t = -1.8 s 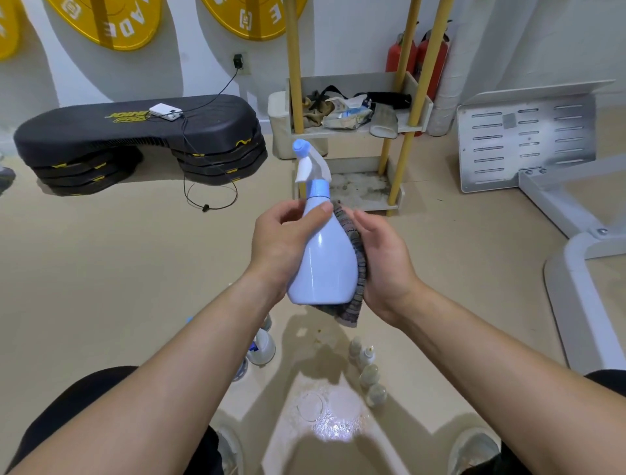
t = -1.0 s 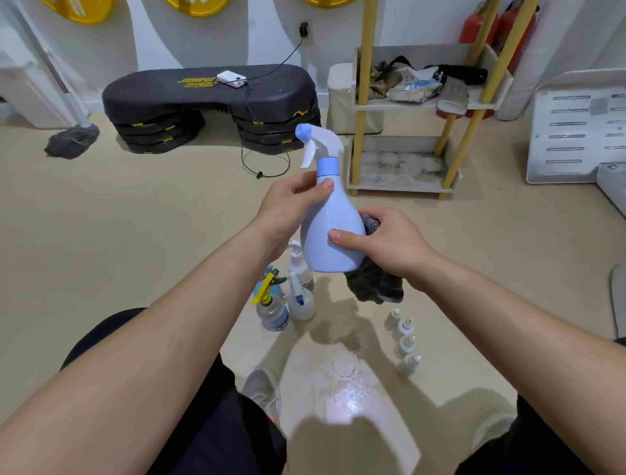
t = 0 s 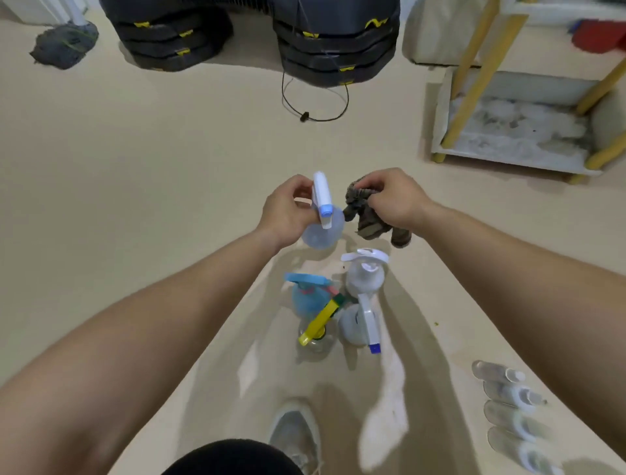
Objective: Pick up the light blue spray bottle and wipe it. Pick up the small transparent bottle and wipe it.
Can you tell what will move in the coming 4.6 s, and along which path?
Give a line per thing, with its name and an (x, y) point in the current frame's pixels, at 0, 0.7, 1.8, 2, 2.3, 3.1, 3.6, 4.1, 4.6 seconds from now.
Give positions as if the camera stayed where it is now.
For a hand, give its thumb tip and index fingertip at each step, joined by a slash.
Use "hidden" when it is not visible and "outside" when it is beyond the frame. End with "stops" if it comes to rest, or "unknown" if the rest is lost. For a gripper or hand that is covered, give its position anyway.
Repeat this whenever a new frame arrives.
light blue spray bottle: (323, 223) (328, 253) stops
gray striped cloth: (372, 217) (383, 242) outside outside outside outside hidden hidden outside
small transparent bottle: (494, 372) (494, 372) (494, 372) (494, 372) (491, 368) outside outside outside outside
left hand: (326, 217)/(316, 199) (312, 258)/(312, 233) (539, 428)/(527, 378) (489, 404)/(485, 359) (501, 388)/(506, 361) outside outside outside outside
right hand: (383, 197)/(355, 199) (389, 226)/(371, 219) outside outside outside outside unknown

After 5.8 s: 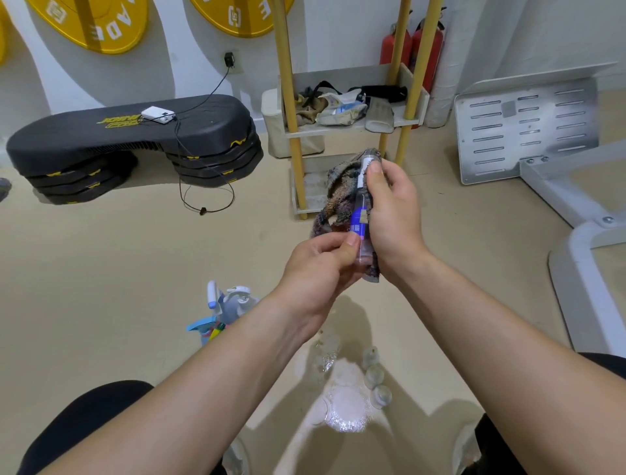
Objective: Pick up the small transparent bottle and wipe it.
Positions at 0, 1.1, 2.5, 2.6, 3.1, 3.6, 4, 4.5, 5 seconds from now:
gray striped cloth: (342, 201) (346, 208) (310, 277) (323, 259) (337, 284) (325, 341) (319, 376) (312, 346) (308, 351)
small transparent bottle: (361, 214) (360, 218) (297, 198) (308, 196) (318, 216) (283, 308) (287, 339) (280, 330) (275, 326)
left hand: (359, 239)/(371, 245) (354, 241)/(359, 242) (305, 211)/(297, 203) (320, 216)/(309, 201) (327, 232)/(313, 220) (296, 317)/(278, 319) (296, 340)/(288, 341) (285, 326)/(280, 328) (288, 331)/(291, 337)
right hand: (370, 162)/(358, 167) (376, 169)/(367, 171) (323, 231)/(302, 228) (339, 229)/(316, 224) (339, 249)/(322, 247) (320, 305)/(315, 311) (306, 345)/(307, 354) (288, 323)/(288, 335) (295, 326)/(297, 331)

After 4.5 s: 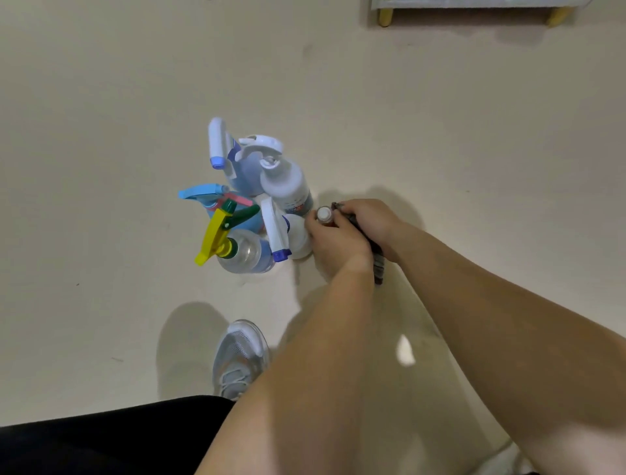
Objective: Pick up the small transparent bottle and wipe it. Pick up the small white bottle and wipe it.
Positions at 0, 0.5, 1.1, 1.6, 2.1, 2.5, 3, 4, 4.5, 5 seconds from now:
gray striped cloth: (373, 253) (370, 264) (488, 249) outside (548, 297) (519, 278) outside hidden hidden hidden
small white bottle: (461, 285) (461, 285) (461, 285) (461, 285) (462, 281) (457, 271) (559, 197) hidden hidden hidden
left hand: (332, 212)/(324, 213) (337, 222)/(340, 231) (457, 217)/(475, 200) (479, 267)/(505, 257) (451, 292)/(481, 263) (458, 285)/(467, 268) (571, 221)/(579, 177) unknown
right hand: (341, 212)/(337, 227) (353, 221)/(356, 232) (511, 248)/(476, 213) outside (568, 282)/(561, 277) (534, 265)/(529, 260) outside unknown

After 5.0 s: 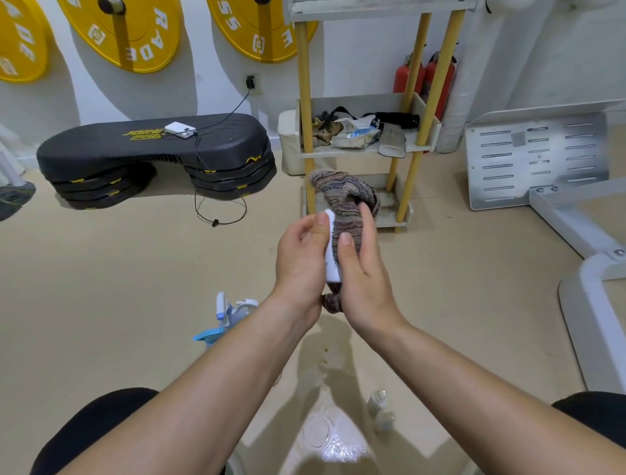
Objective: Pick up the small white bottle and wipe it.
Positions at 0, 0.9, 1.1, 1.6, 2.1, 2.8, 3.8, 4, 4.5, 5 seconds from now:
gray striped cloth: (347, 208) (370, 204) (364, 208) (363, 213) (365, 221) (381, 229) (346, 259) (353, 265) (333, 264) (366, 263)
small white bottle: (331, 247) (356, 233) (353, 245) (350, 246) (351, 252) (378, 293) (331, 240) (344, 232) (330, 226) (355, 232)
left hand: (324, 215)/(332, 218) (360, 230)/(368, 237) (360, 236)/(358, 235) (356, 239)/(362, 249) (361, 240)/(370, 260) (390, 279)/(378, 297) (325, 232)/(336, 236) (337, 233)/(351, 232) (312, 227)/(341, 237) (356, 247)/(364, 244)
right hand: (343, 230)/(355, 199) (383, 211)/(368, 204) (373, 202)/(352, 203) (371, 208)/(351, 205) (371, 205)/(353, 207) (396, 184)/(358, 213) (351, 226)/(338, 214) (366, 215)/(341, 219) (337, 233)/(350, 206) (374, 205)/(347, 211)

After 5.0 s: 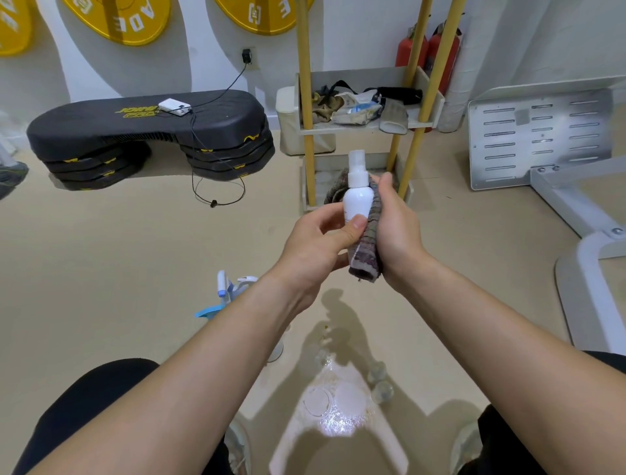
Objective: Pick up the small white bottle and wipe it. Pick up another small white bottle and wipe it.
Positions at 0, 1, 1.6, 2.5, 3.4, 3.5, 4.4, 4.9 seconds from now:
gray striped cloth: (368, 235) (316, 363) (291, 392) (333, 344) (424, 375) (418, 372) (331, 166) (351, 191)
small white bottle: (357, 204) (268, 325) (262, 369) (269, 373) stops
small white bottle: (377, 372) (377, 372) (377, 372) (377, 372) (375, 370) (373, 363) (338, 220) (334, 205)
left hand: (359, 218)/(366, 216) (285, 327)/(271, 321) (265, 369)/(268, 372) (329, 365)/(318, 357) (372, 377)/(381, 361) (371, 371)/(375, 357) (336, 192)/(345, 185) (333, 192)/(343, 187)
right hand: (377, 176)/(349, 183) (302, 324)/(311, 335) (279, 365)/(269, 361) (325, 316)/(321, 320) (423, 349)/(423, 353) (419, 346)/(419, 347) (333, 182)/(326, 135) (358, 171)/(342, 155)

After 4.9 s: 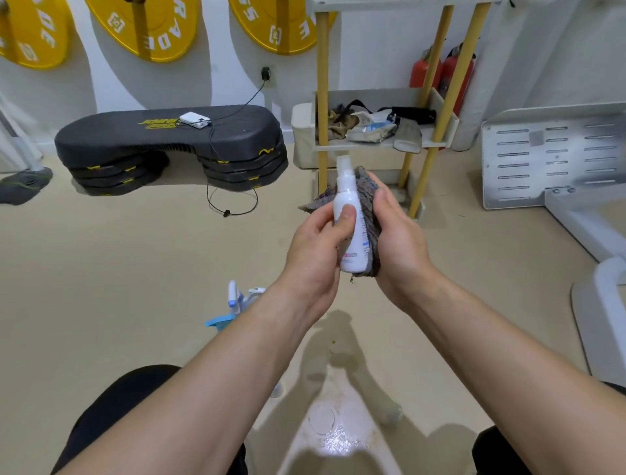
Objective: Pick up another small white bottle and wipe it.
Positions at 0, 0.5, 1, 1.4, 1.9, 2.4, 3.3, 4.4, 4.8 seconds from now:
gray striped cloth: (367, 211) (342, 209) (359, 192) (350, 210) (362, 189) (325, 222) (359, 201) (348, 212) (347, 214)
small white bottle: (350, 223) (326, 211) (352, 228) (334, 220) (357, 224) (313, 214) (345, 222) (332, 221) (332, 217)
left hand: (350, 211)/(360, 206) (311, 198)/(333, 198) (342, 210)/(368, 219) (313, 202)/(332, 216) (353, 217)/(370, 232) (302, 206)/(335, 214) (340, 220)/(354, 215) (325, 212)/(346, 220) (324, 209)/(339, 209)
right hand: (375, 192)/(359, 175) (338, 211)/(347, 178) (377, 182)/(363, 167) (341, 218)/(356, 179) (369, 188)/(365, 161) (325, 239)/(329, 192) (360, 204)/(355, 182) (346, 225)/(350, 189) (347, 225)/(351, 185)

